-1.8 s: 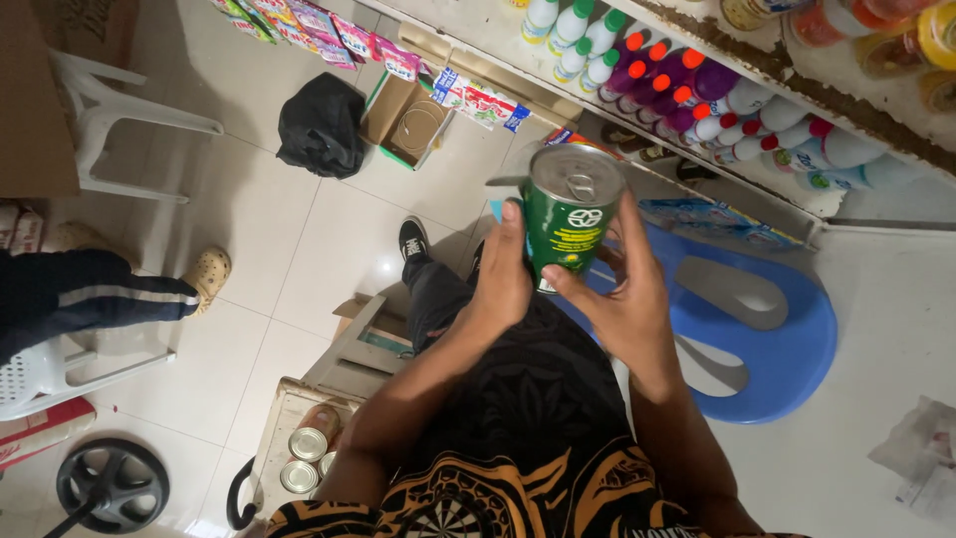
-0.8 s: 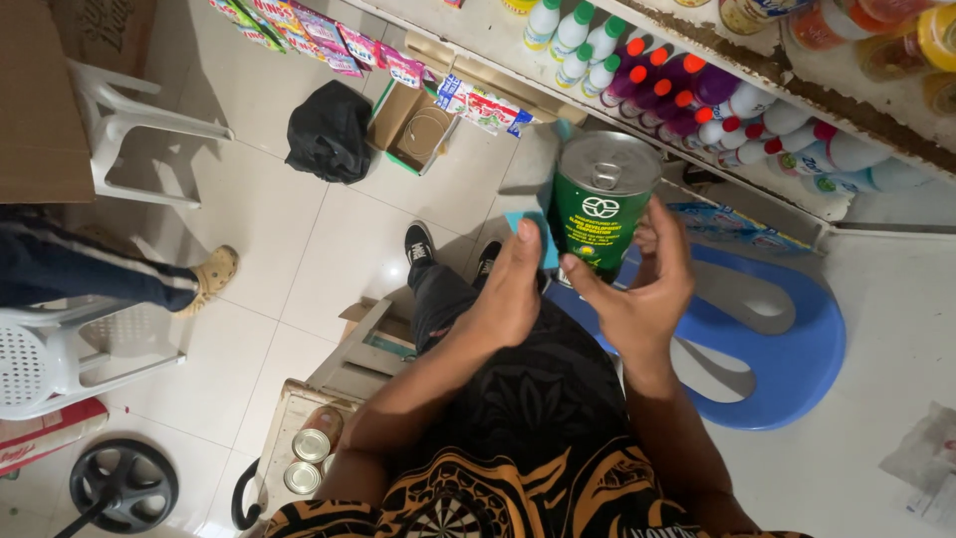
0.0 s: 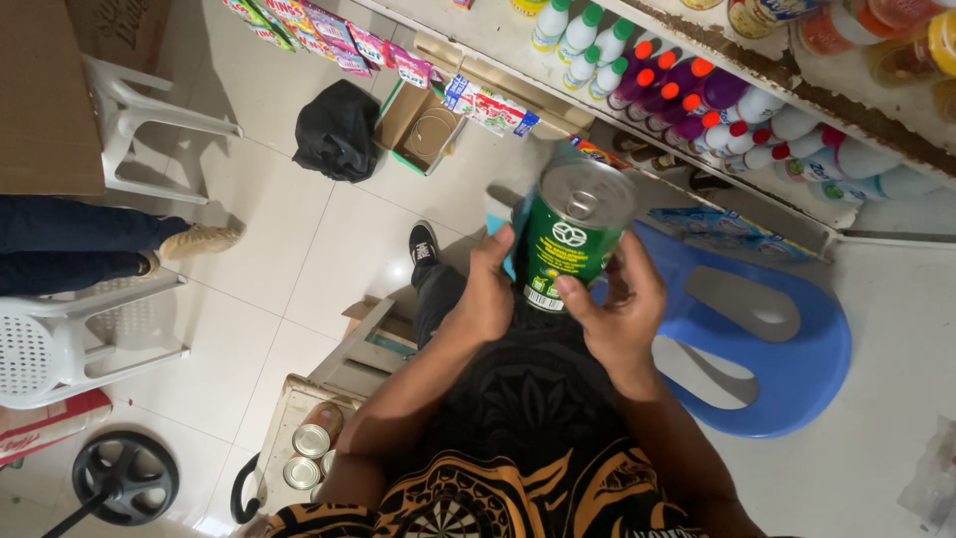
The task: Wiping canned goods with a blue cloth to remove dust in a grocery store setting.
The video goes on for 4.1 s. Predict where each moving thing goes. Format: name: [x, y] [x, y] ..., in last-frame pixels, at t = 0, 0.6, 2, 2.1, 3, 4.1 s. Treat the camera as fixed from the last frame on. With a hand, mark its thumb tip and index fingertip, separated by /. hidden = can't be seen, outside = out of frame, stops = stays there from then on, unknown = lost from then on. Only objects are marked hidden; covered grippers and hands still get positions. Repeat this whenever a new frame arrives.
green labeled can: [572, 235] [623, 231] [608, 229] [611, 229] [601, 241] [690, 217]
blue and grey striped cloth: [511, 221] [558, 223] [565, 273] [568, 272] [570, 281] [560, 265]
left hand: [509, 219]/[538, 222] [629, 304]/[583, 178] [571, 268]/[565, 187] [575, 269]/[568, 185] [562, 247]/[577, 176] [533, 201]/[574, 205]
right hand: [554, 285]/[600, 227] [572, 303]/[651, 223] [564, 304]/[652, 228] [561, 294]/[652, 223] [564, 299]/[644, 231] [644, 256]/[739, 215]

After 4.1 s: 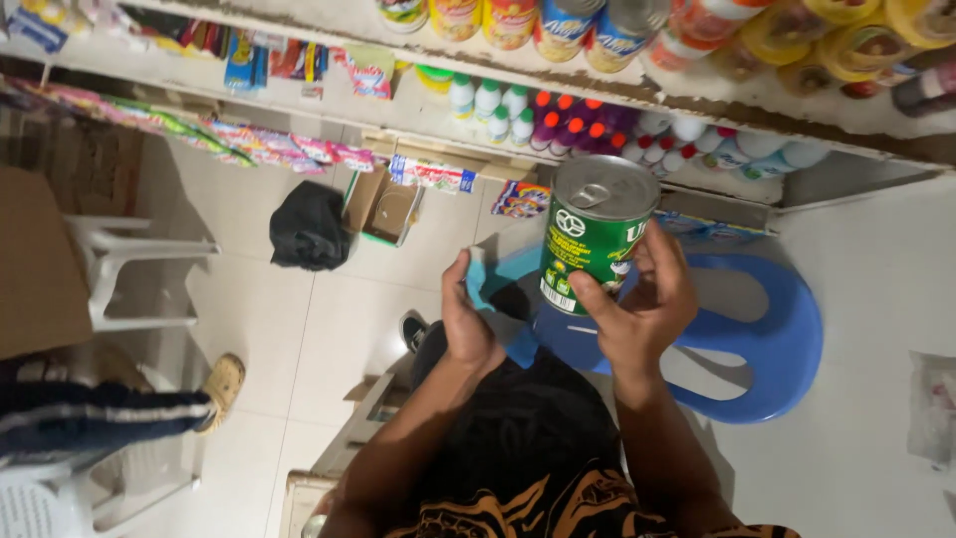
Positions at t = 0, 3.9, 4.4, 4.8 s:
green labeled can: [593, 232] outside outside outside
right hand: [564, 275]/[634, 220] outside outside outside

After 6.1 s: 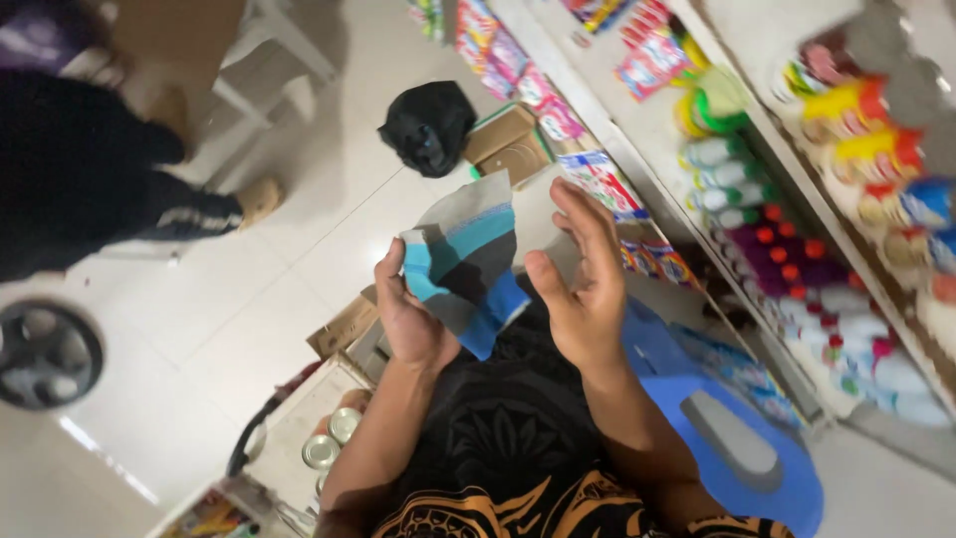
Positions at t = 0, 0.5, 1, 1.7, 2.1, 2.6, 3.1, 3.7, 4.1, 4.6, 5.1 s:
blue and grey striped cloth: [468, 265] [354, 329] [319, 389] outside outside outside outside [196, 495] [283, 390] [374, 212] [441, 131]
yellow labeled pull-tab can: hidden [318, 463] [318, 463] [318, 463] [318, 463] [318, 463] [313, 478] [275, 363] [360, 329] [458, 210] [528, 165]
left hand: [388, 246]/[433, 227] [279, 347]/[312, 304] [275, 430]/[292, 383] outside outside outside outside [217, 521]/[230, 509] [270, 360]/[283, 347] [346, 194]/[367, 161] [418, 112]/[437, 79]
right hand: [523, 252]/[554, 187] [377, 310]/[371, 248] [313, 401]/[289, 371] outside outside outside outside [148, 526]/[72, 462] [251, 416]/[213, 339] [346, 244]/[367, 148] [427, 124]/[479, 45]

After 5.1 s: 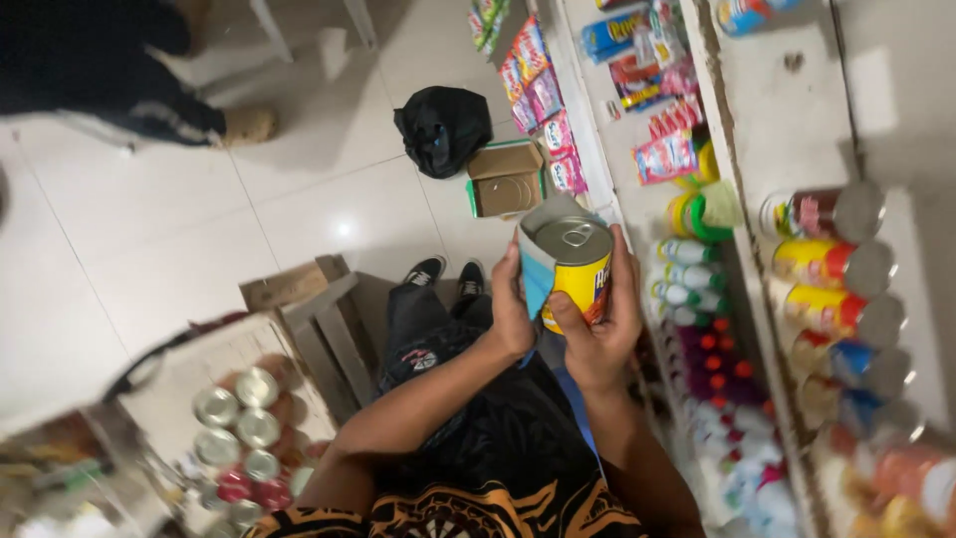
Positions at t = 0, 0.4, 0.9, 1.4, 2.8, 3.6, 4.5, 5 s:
blue and grey striped cloth: [535, 266] [617, 285] [682, 318] [705, 345] [754, 345] [706, 348] [694, 340] [714, 349]
yellow labeled pull-tab can: [575, 269] [591, 302] [610, 322] [605, 341] [605, 326] [602, 336] [613, 342] [614, 331]
left hand: [519, 247]/[537, 209] [607, 254]/[641, 218] [677, 304]/[701, 260] [711, 333]/[736, 288] [742, 389]/[754, 298] [695, 398]/[723, 308] [684, 390]/[720, 301] [707, 396]/[739, 301]
right hand: [553, 293]/[619, 230] [631, 319]/[699, 267] [681, 346]/[750, 317] [691, 382]/[751, 356] [739, 395]/[734, 329] [725, 388]/[732, 341] [743, 389]/[751, 346] [732, 383]/[745, 344]

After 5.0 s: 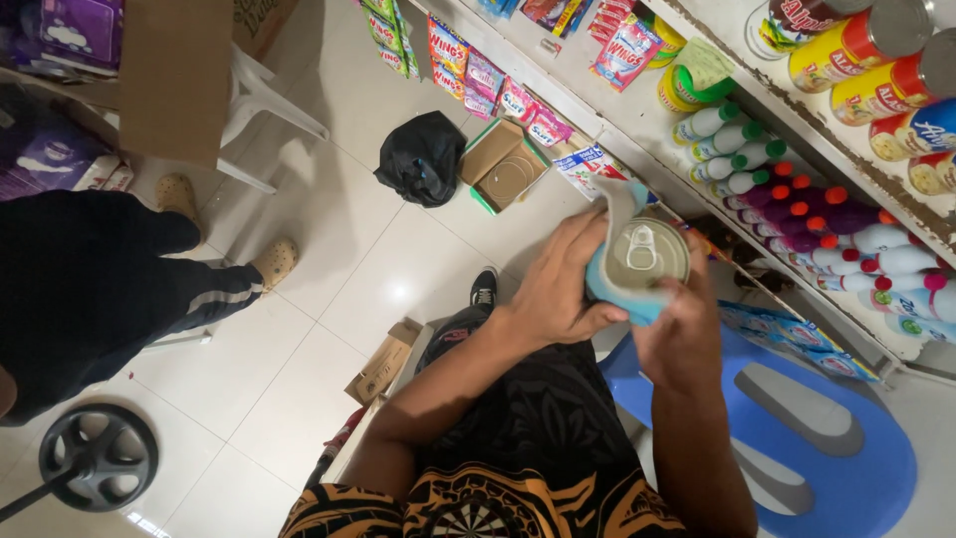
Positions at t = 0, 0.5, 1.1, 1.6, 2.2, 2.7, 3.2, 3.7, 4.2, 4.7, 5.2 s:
blue and grey striped cloth: [612, 269] [619, 271] [601, 236] [621, 201] [638, 203] [624, 212] [618, 213] [612, 216] [612, 210] [614, 244] [602, 203]
yellow labeled pull-tab can: [645, 260] [651, 260] [629, 270] [637, 267] [638, 274] [631, 282] [639, 282] [639, 280] [630, 267] [627, 266] [634, 260]
left hand: [627, 317]/[613, 210] [637, 318]/[610, 212] [571, 311]/[612, 210] [591, 316]/[615, 207] [570, 312]/[624, 207] [570, 332]/[615, 217] [595, 366]/[610, 213] [605, 349]/[608, 207] [602, 341]/[602, 209] [602, 340]/[609, 204] [607, 310]/[596, 203]
right hand: [667, 285]/[670, 238] [640, 299]/[663, 241] [649, 284]/[658, 236] [655, 286]/[665, 227] [652, 296]/[672, 233] [645, 304]/[671, 239] [660, 302]/[677, 221] [658, 300]/[668, 221] [641, 289]/[654, 225] [619, 276]/[644, 222] [650, 275]/[667, 214]

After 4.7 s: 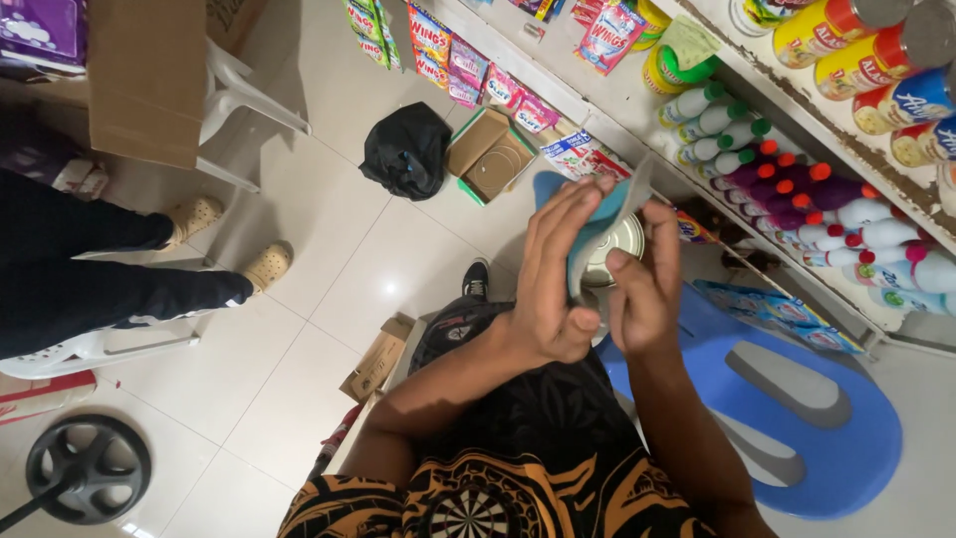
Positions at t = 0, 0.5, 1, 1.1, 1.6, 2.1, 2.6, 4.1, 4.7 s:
blue and grey striped cloth: [600, 227] [588, 187] [595, 201] [598, 194] [601, 210] [610, 202] [621, 210] [585, 240] [581, 234]
yellow labeled pull-tab can: [617, 250] [623, 243] [623, 241] [630, 242] [651, 245] [635, 250] [676, 244] [621, 248] [611, 247]
left hand: [592, 325]/[595, 187] [598, 295]/[583, 188] [598, 315]/[589, 189] [604, 307]/[591, 188] [619, 307]/[604, 196] [617, 322]/[606, 195] [603, 279]/[620, 206] [635, 309]/[612, 187] [640, 310]/[613, 179]
right hand: [610, 260]/[633, 205] [640, 258]/[656, 196] [623, 264]/[641, 198] [636, 258]/[652, 197] [662, 259]/[678, 199] [651, 265]/[657, 208] [702, 254]/[702, 206] [638, 271]/[640, 203] [631, 266]/[619, 219]

